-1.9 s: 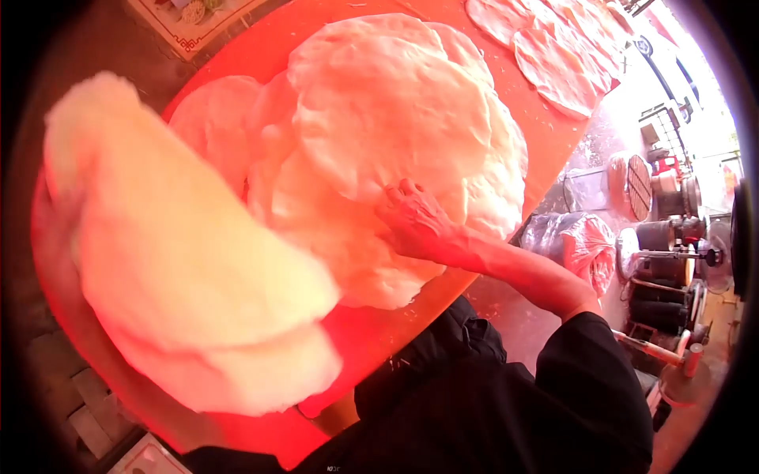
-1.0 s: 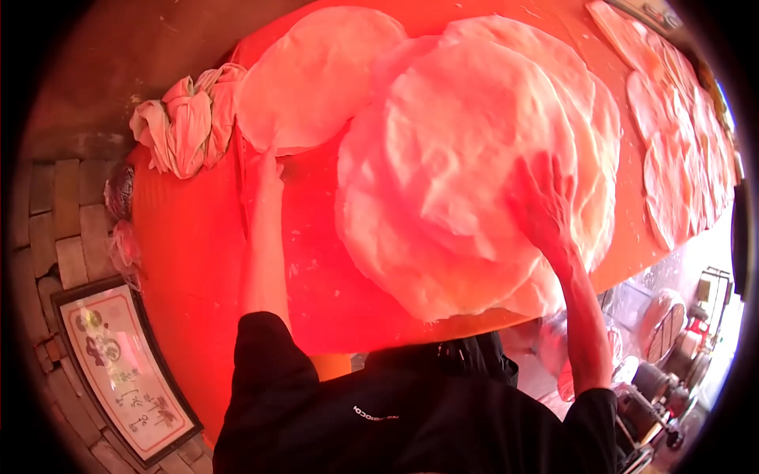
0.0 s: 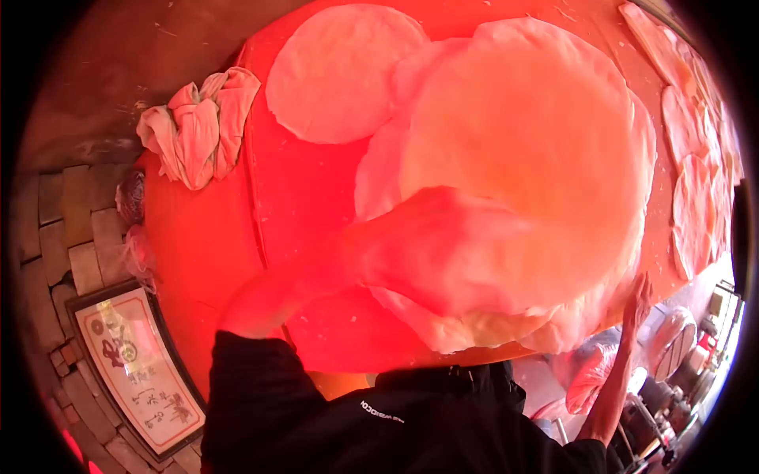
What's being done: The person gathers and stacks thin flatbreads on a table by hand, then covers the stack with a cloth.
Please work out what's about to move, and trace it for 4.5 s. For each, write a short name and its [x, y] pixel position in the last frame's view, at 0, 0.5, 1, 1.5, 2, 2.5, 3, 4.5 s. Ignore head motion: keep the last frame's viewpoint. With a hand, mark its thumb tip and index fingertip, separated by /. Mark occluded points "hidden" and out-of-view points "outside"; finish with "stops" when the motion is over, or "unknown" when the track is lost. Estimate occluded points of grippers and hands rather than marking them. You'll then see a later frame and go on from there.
pale cloth: [199, 128] [199, 128] [199, 128] [199, 128] [199, 128] [199, 128] [199, 128] [138, 273]
thin round flatbread: [522, 178] [518, 196] [518, 196] hidden hidden hidden hidden hidden
thin round flatbread: [344, 73] [341, 68] outside [544, 201] [523, 145] stops
left hand: [478, 232]/[484, 202] [290, 101]/[301, 99] outside [605, 260]/[609, 228] [593, 244]/[601, 211] [599, 249]/[606, 219] [465, 350]/[440, 337] [153, 317]/[157, 312]
right hand: [639, 276]/[647, 268] [631, 280]/[645, 276] [631, 281]/[649, 278] [632, 292]/[650, 283] [628, 319]/[645, 301] [633, 316]/[647, 300] [630, 314]/[640, 298] [581, 266]/[586, 247]

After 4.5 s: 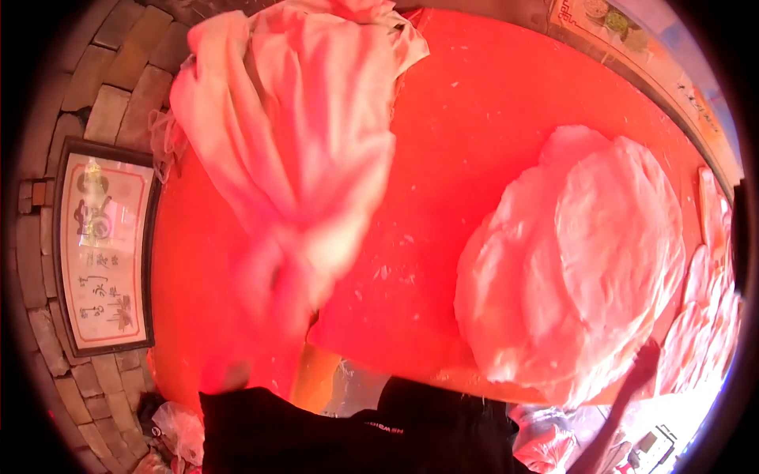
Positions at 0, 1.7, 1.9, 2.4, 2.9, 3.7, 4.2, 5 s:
pale cloth: [296, 130] [398, 82] [590, 249] [606, 279] [600, 276] [578, 222] stops
thin round flatbread: [685, 344] [685, 344] [685, 344] [685, 344] [671, 344] [674, 381] hidden hidden
thin round flatbread: hidden hidden hidden hidden [690, 324] [690, 324] [679, 341] hidden
left hand: [271, 209]/[278, 205] outside [551, 450]/[564, 428] [522, 433]/[524, 430] [567, 435]/[560, 438] [676, 387]/[675, 386] [690, 347]/[691, 333] unknown

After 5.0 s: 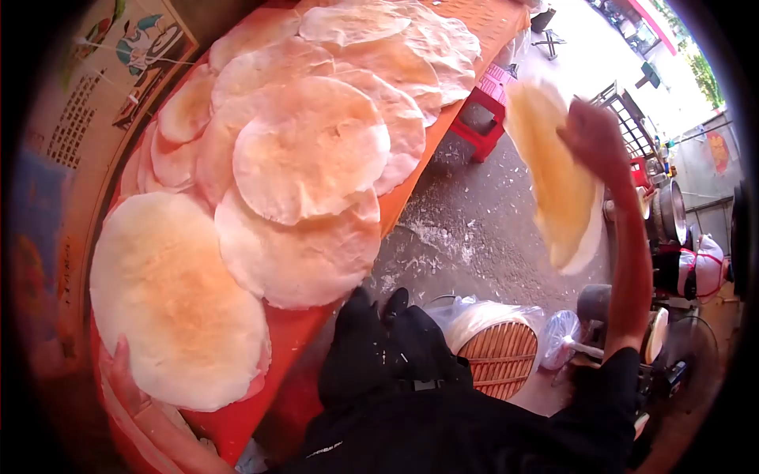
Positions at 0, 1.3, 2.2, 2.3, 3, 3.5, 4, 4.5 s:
thin round flatbread: [555, 172] [396, 12] [396, 12] [396, 12] hidden hidden hidden hidden
thin round flatbread: [178, 302] [347, 99] [345, 92] [373, 49] outside outside hidden hidden
thin round flatbread: [311, 148] [311, 148] [285, 149] [285, 136] [364, 11] [403, 17] stops
thin round flatbread: [391, 130] [391, 130] [391, 130] [391, 130] [391, 130] [391, 130] [374, 137] [383, 95]
left hand: [119, 337]/[111, 315] [338, 44]/[323, 48] [376, 146]/[355, 127] [362, 149]/[344, 134] outside [366, 117]/[340, 114] [362, 119]/[352, 124] [383, 65]/[348, 81]
right hand: [567, 120]/[583, 128] [476, 64]/[473, 68] [363, 61]/[368, 57] [370, 27]/[372, 26] [441, 13]/[439, 28] [438, 22]/[437, 34] outside [418, 61]/[406, 55]

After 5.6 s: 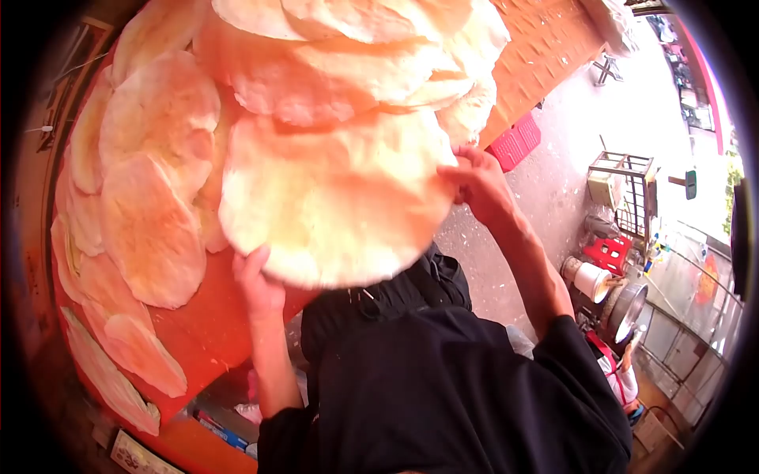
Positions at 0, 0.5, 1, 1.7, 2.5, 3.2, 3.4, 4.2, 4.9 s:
thin round flatbread: [338, 196] [180, 285] outside [257, 109] [257, 109] hidden hidden hidden hidden
thin round flatbread: [468, 113] [421, 124] [588, 136] [273, 26] [273, 26] hidden hidden hidden hidden
thin round flatbread: [154, 231] [154, 231] [154, 231] [138, 244] [121, 246] [300, 21] [306, 48] stops
thin round flatbread: [160, 116] [160, 116] [160, 116] [160, 116] [199, 20] outside outside hidden hidden
left hand: [261, 248]/[258, 224] [75, 316]/[44, 264] [287, 50]/[294, 44] [201, 239]/[168, 234] [138, 261]/[126, 248] [317, 70]/[321, 44] [324, 98]/[310, 81] unknown
right hand: [440, 158]/[439, 154] [474, 98]/[474, 107] [627, 118]/[619, 116] [444, 19]/[454, 2] outside outside outside unknown

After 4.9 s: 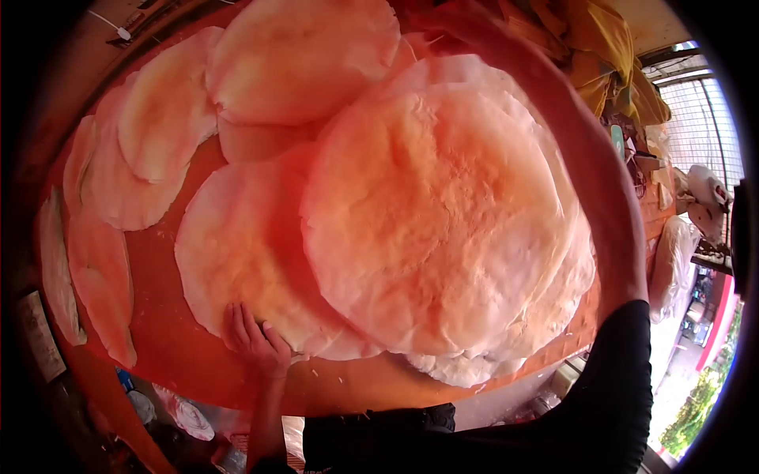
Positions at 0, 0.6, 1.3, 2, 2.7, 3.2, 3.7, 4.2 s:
thin round flatbread: [302, 59] [295, 61] [548, 173] [471, 333] [471, 333] [471, 333] hidden hidden
thin round flatbread: [249, 249] [249, 249] [249, 249] [248, 278] [579, 345] [523, 321] [512, 387] hidden
thin round flatbread: hidden hidden hidden hidden [310, 282] [292, 306] [535, 395] [461, 316]
left hand: [264, 324]/[243, 305] [263, 323]/[239, 305] [262, 329]/[240, 313] [269, 382]/[273, 372] [278, 330]/[282, 330] [260, 354]/[241, 309] unknown
right hand: [427, 24]/[424, 19] [376, 5]/[377, 2] [641, 213]/[637, 198] [289, 345]/[291, 350] [612, 399]/[631, 375] [505, 387]/[492, 382] [555, 421]/[545, 407] [515, 375]/[534, 363]

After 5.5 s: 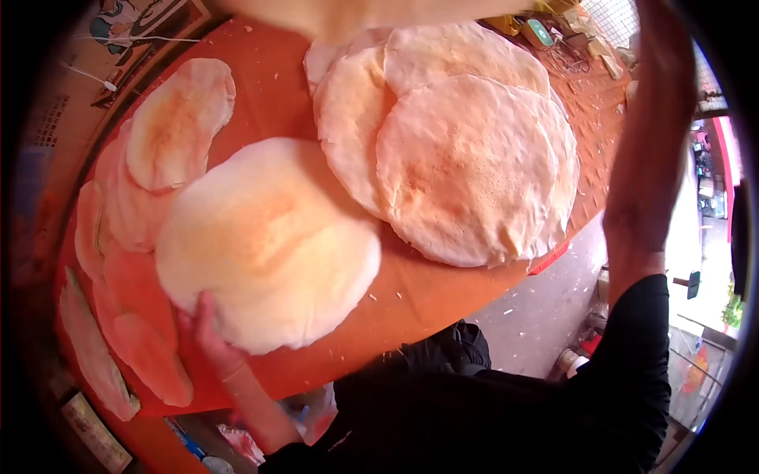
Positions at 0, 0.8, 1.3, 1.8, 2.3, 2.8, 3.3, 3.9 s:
thin round flatbread: hidden [472, 116] [473, 137] [473, 137] [473, 137] [473, 137] hidden hidden
thin round flatbread: [326, 57] [326, 57] [326, 57] [337, 33] outside [412, 88] [401, 97] [401, 97]

